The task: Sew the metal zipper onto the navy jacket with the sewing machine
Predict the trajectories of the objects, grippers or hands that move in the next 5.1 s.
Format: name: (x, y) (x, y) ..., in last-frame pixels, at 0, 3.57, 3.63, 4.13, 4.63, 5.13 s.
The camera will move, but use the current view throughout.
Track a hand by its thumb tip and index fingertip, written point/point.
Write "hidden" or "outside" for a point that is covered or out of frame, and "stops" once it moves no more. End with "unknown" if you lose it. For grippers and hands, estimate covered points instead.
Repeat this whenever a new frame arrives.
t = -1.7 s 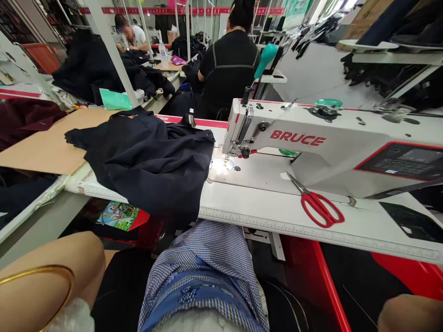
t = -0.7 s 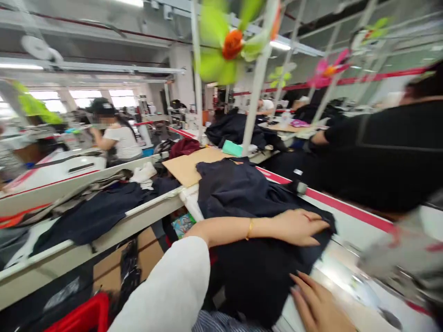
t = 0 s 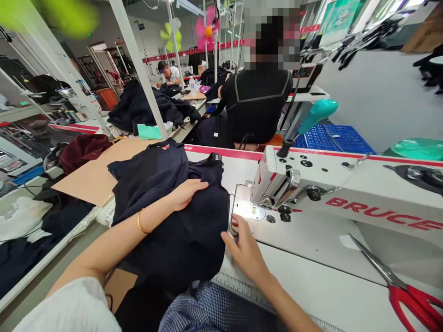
navy jacket: (176, 205) (187, 214) (187, 214) (187, 214) (186, 209) (185, 209)
left hand: (209, 184)/(210, 192) outside outside unknown

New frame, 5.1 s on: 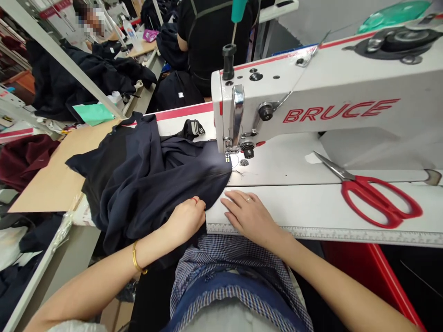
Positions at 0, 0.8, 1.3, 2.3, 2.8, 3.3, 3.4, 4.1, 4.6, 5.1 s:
navy jacket: (152, 183) (154, 178) (154, 183) (170, 175) (169, 176) (163, 170) (161, 172) (164, 183) (164, 181) (162, 177)
left hand: (201, 211)/(202, 210) (206, 203)/(199, 206) (197, 174)/(186, 173) (216, 181)/(217, 181) (223, 185)/(224, 183) (227, 174)/(225, 171) (224, 171)/(222, 170) (218, 187)/(218, 182) (227, 191)/(229, 188) (230, 182)/(230, 179)
right hand: (227, 211)/(221, 201) (218, 190)/(219, 188) (202, 197)/(197, 195) (230, 187)/(229, 181) (232, 183)/(229, 173) (231, 176)/(232, 168) (232, 176)/(232, 168) (227, 212)/(217, 202) (230, 205)/(235, 207) (229, 185)/(229, 171)

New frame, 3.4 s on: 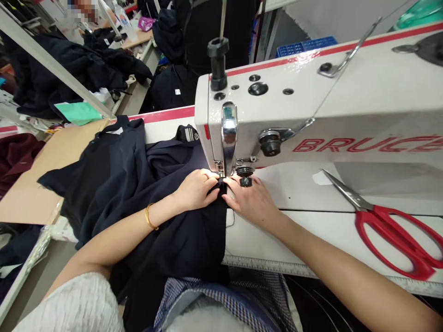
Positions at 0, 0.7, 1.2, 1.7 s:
navy jacket: (142, 194) (145, 207) (145, 206) (144, 200)
left hand: (217, 191)/(215, 188) (209, 211)/(210, 204) (219, 215)/(223, 211) (223, 204)/(224, 199)
right hand: (226, 195)/(227, 185) (218, 242)/(207, 228) (222, 235)/(228, 235) (223, 206)/(223, 189)

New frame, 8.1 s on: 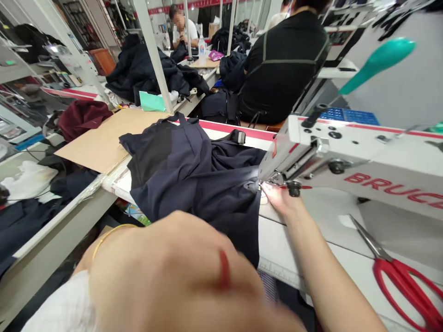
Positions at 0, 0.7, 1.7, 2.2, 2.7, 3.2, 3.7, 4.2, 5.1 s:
navy jacket: (194, 177) (197, 172) (197, 173) (191, 182) (200, 185) (207, 193) (203, 185) (201, 180) (205, 177)
right hand: (268, 178)/(260, 181) (214, 251)/(207, 246) (201, 246)/(190, 244) (226, 293)/(220, 284) (224, 264)/(217, 255) (250, 238)/(249, 220) (260, 250)/(245, 232) (263, 246)/(248, 229) (229, 260)/(229, 253)

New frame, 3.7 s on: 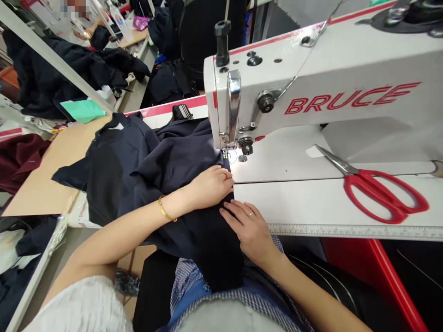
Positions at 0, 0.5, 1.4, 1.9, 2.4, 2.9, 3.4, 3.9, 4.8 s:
navy jacket: (166, 183) (163, 178) (162, 174) (163, 173) (163, 176) (165, 182) (170, 189) (163, 176) (164, 179)
left hand: (233, 192)/(232, 188) (222, 182)/(226, 174) (185, 208)/(196, 203) (161, 168)/(168, 164) (162, 173)/(174, 169) (199, 222)/(202, 217) (164, 192)/(168, 189) (177, 214)/(190, 209) (207, 231)/(211, 225)
right hand: (237, 221)/(220, 210) (240, 215)/(222, 206) (211, 245)/(210, 239) (216, 245)/(200, 239) (220, 200)/(217, 191) (206, 249)/(198, 235) (225, 296)/(211, 278) (224, 246)/(221, 243) (221, 242)/(235, 258)

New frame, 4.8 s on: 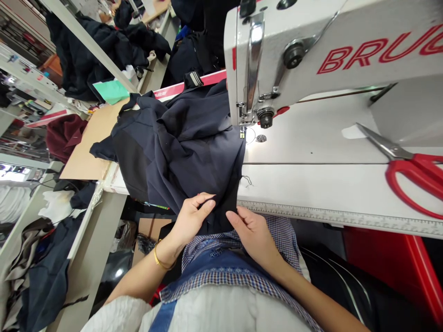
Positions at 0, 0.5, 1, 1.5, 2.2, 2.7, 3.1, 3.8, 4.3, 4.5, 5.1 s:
navy jacket: (180, 152) (179, 153) (177, 153) (177, 151) (179, 152) (178, 147) (174, 141) (177, 142) (180, 143) (181, 142) (180, 137)
left hand: (216, 201)/(221, 197) (215, 207)/(220, 207) (222, 218)/(230, 210) (242, 198)/(242, 193) (246, 169)/(248, 169) (239, 177)/(245, 166) (233, 170)/(240, 167) (232, 169)/(231, 171) (222, 126)/(220, 133) (231, 156)/(234, 157) (228, 158)/(239, 156)
right hand: (229, 212)/(241, 227) (229, 211)/(240, 227) (241, 214)/(232, 221) (245, 212)/(239, 211) (251, 213)/(244, 212) (251, 201)/(241, 202) (248, 187)/(241, 188) (252, 172)/(244, 161) (257, 184)/(245, 183) (253, 188)/(239, 180) (247, 173)/(238, 165)

